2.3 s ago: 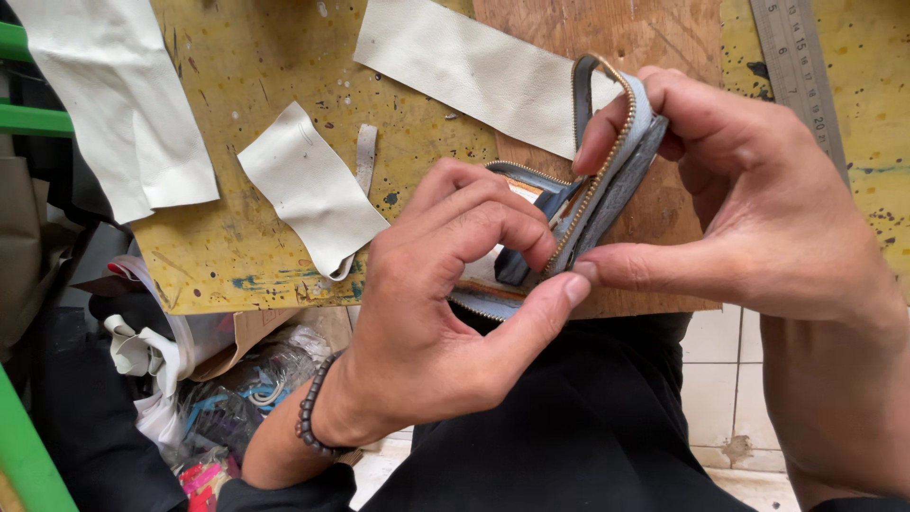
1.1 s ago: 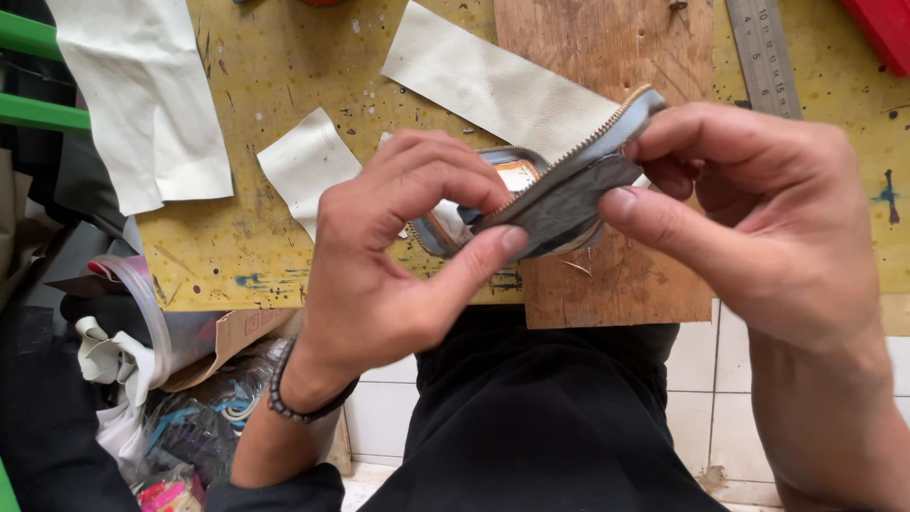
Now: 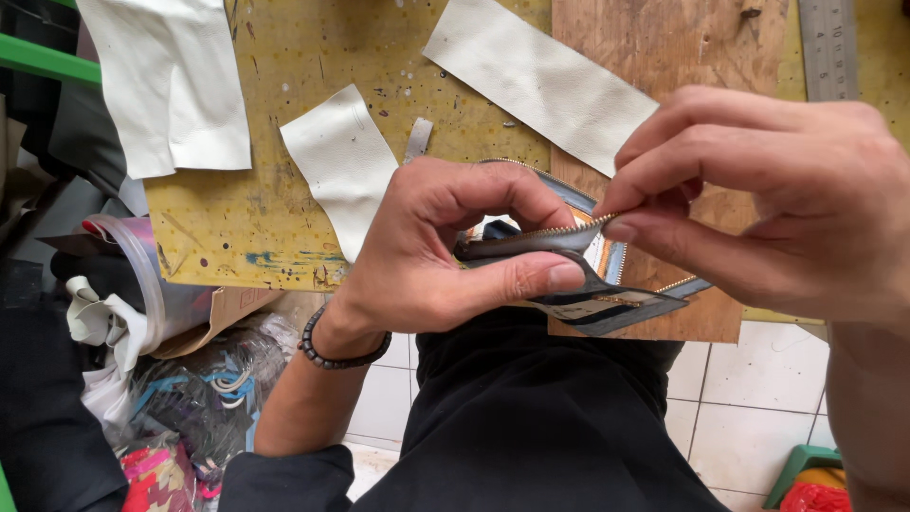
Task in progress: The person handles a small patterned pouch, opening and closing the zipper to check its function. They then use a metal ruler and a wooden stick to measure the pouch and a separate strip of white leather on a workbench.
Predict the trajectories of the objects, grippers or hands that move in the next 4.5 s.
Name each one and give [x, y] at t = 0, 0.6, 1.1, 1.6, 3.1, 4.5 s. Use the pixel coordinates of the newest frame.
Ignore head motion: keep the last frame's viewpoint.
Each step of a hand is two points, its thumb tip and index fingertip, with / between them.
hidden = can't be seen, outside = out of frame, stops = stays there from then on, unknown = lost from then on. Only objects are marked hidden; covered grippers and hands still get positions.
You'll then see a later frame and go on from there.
blue-grey patterned zip pouch with stripes: [576, 256] [576, 254] [580, 256] [584, 265] [585, 270] [590, 232]
left hand: [579, 274]/[573, 243] [567, 266]/[564, 225] [569, 263]/[555, 235] [558, 256]/[547, 229] [532, 228]/[494, 170] [566, 239]/[521, 172]
right hand: [601, 225]/[612, 211] [600, 233]/[615, 227] [601, 254]/[621, 244] [607, 255]/[613, 252] [620, 260]/[613, 245] [622, 227]/[614, 223]

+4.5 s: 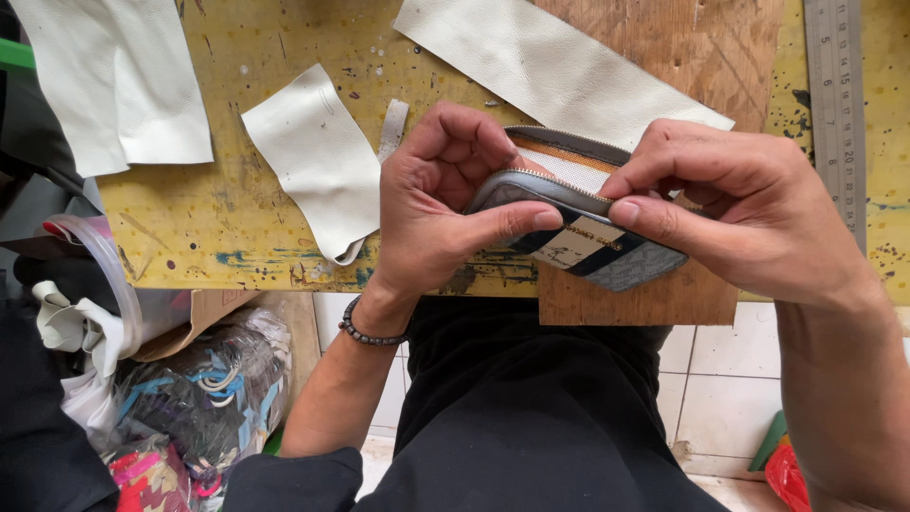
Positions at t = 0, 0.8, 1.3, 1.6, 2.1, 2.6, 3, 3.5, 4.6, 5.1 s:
blue-grey patterned zip pouch with stripes: [580, 216] [585, 213] [588, 213] [592, 214] [593, 218] [599, 220] [604, 235] [609, 222] [616, 218] [623, 201]
left hand: [555, 224]/[504, 153] [564, 214]/[500, 146] [578, 237]/[556, 206] [572, 228]/[552, 202] [566, 225]/[545, 197] [576, 245]/[559, 215] [581, 257]/[553, 229] [590, 228]/[567, 210] [598, 228]/[573, 205] [609, 246]/[581, 213]
right hand: [613, 208]/[605, 205] [599, 245]/[613, 214] [645, 201]/[622, 193] [672, 231]/[664, 221] [671, 221]/[653, 204] [656, 244]/[646, 219] [657, 218]/[661, 209] [696, 243]/[682, 230] [693, 253]/[712, 233] [661, 230]/[685, 215]

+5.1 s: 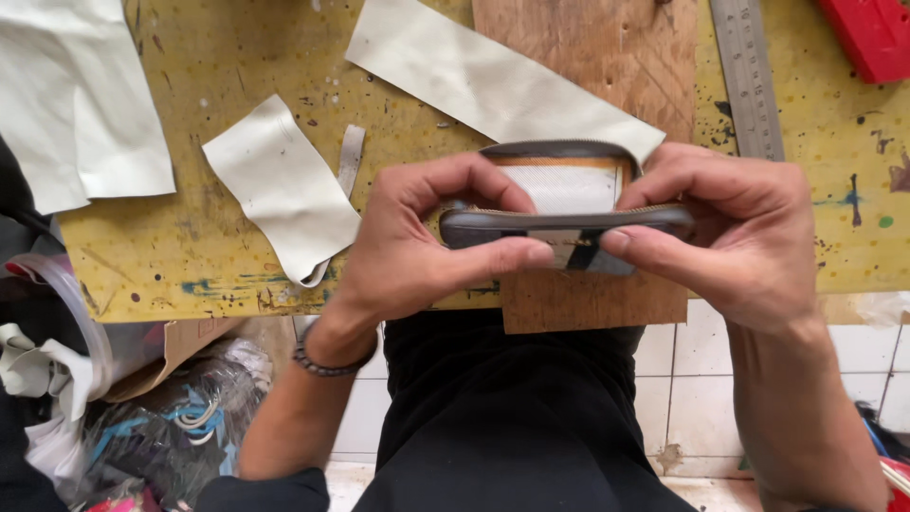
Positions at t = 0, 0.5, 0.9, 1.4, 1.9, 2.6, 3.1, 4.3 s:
blue-grey patterned zip pouch with stripes: [563, 210] [567, 205] [573, 218] [562, 227] stops
left hand: [549, 252]/[522, 224] [553, 233]/[574, 227] [588, 247]/[589, 242] [593, 260]/[583, 242] [600, 256]/[590, 241] [585, 232]/[581, 225] [565, 209]/[558, 197] [566, 231]/[512, 172]
right hand: [602, 235]/[623, 220] [643, 218]/[615, 203] [636, 224]/[629, 218] [620, 244]/[623, 236] [628, 258]/[627, 241] [614, 242]/[619, 223] [632, 233]/[621, 214] [625, 231]/[611, 226]

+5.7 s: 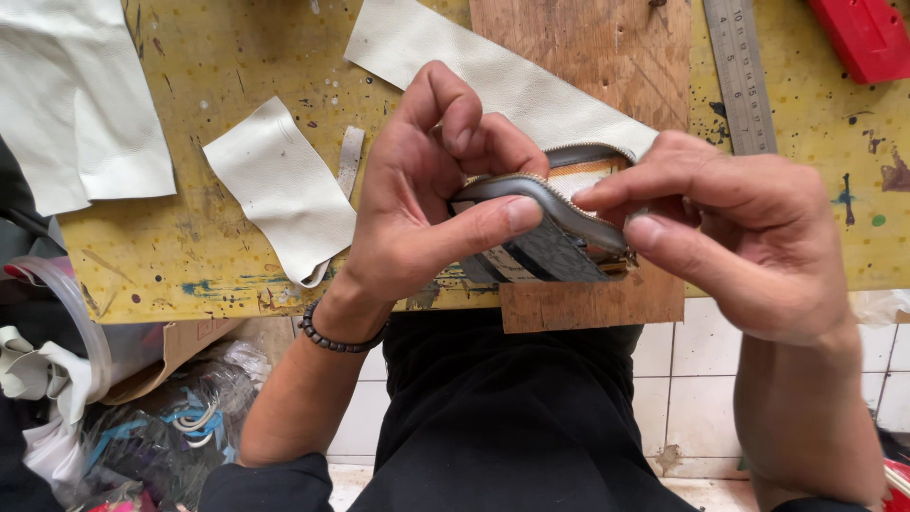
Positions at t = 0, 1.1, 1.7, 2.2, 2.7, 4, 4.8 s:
blue-grey patterned zip pouch with stripes: [555, 225] [539, 212] [529, 207] [534, 213] [551, 230] [540, 232] [567, 194]
left hand: [534, 209]/[457, 148] [509, 177]/[498, 99] [493, 160]/[464, 82] [532, 154]/[470, 90] [544, 211]/[495, 103] [567, 194]/[492, 102] [578, 185]/[481, 86]
right hand: [635, 224]/[595, 188] [597, 230]/[584, 231] [565, 235]/[584, 218] [595, 240]/[609, 219] [606, 228]/[608, 213] [606, 245]/[617, 248] [606, 201]/[626, 184]

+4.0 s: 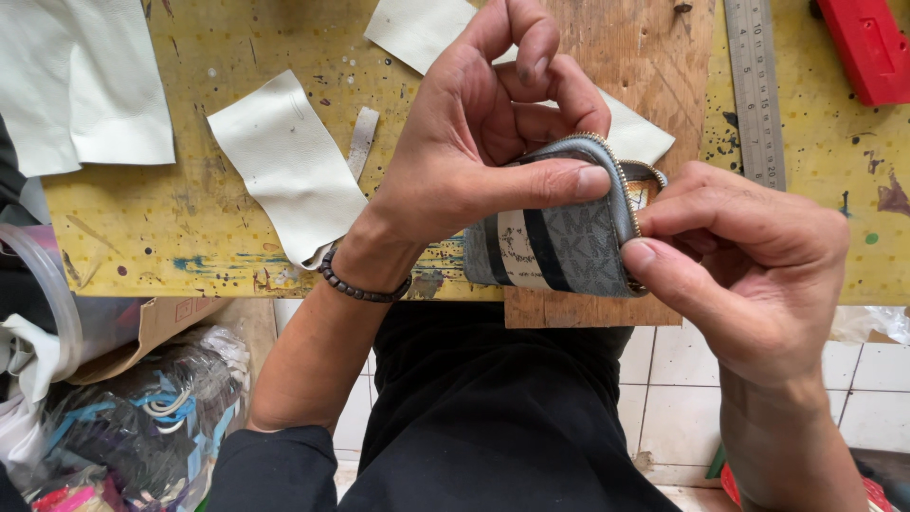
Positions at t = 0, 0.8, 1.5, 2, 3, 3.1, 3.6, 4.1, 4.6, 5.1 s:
blue-grey patterned zip pouch with stripes: [563, 222] [597, 184] [547, 207] [549, 213] [547, 200] [548, 203] [566, 204] [639, 221] [591, 197] [599, 171]
left hand: [600, 182]/[532, 84] [615, 172]/[523, 67] [555, 263]/[551, 272] [576, 262]/[543, 288] [579, 241]/[573, 257] [580, 272]/[565, 259] [586, 282]/[598, 251] [629, 303]/[651, 282] [542, 259]/[539, 254] [517, 170]/[537, 187]
right hand: [624, 240]/[634, 244] [632, 195]/[652, 179] [593, 270]/[663, 162] [571, 272]/[627, 232] [581, 265]/[644, 219] [586, 273]/[647, 220] [610, 269]/[662, 204] [700, 280]/[717, 278] [656, 261]/[675, 211] [648, 253]/[631, 250]

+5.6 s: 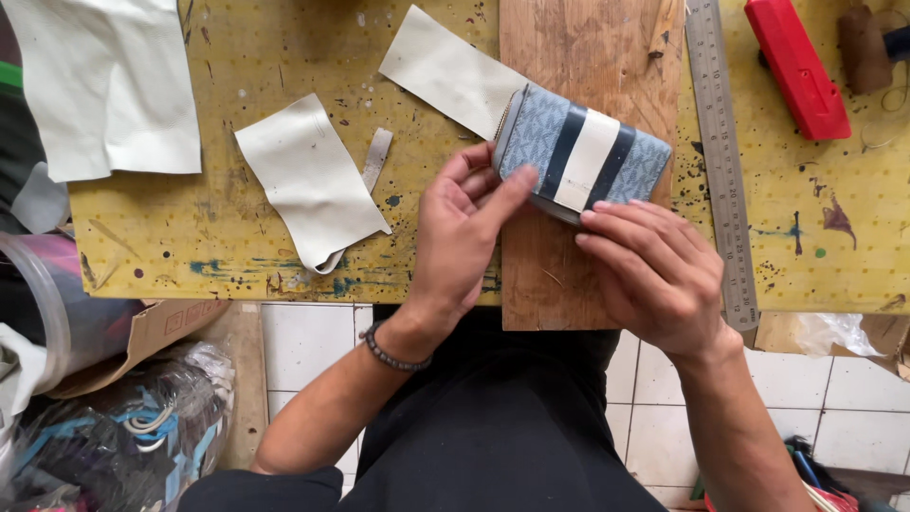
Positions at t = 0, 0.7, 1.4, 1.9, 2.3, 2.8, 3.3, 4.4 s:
blue-grey patterned zip pouch with stripes: [583, 159] [570, 154] [622, 207] [595, 115] [565, 120] [564, 111] [554, 30] [579, 27]
long white leather strip: [491, 100] [491, 100] [491, 100] [491, 100] [491, 100] [491, 100] [491, 100] [568, 176]
left hand: [529, 173]/[515, 146] [523, 161]/[523, 145] [559, 235]/[553, 130] [532, 132]/[522, 54] [525, 112]/[524, 65] [530, 109]/[529, 67] [390, 81]/[338, 13] [546, 115]/[581, 92]
right hand: [599, 244]/[580, 242] [518, 231]/[541, 133] [752, 191]/[678, 183] [690, 130]/[695, 90] [638, 107]/[632, 117] [643, 103]/[636, 117] outside [640, 100]/[646, 58]

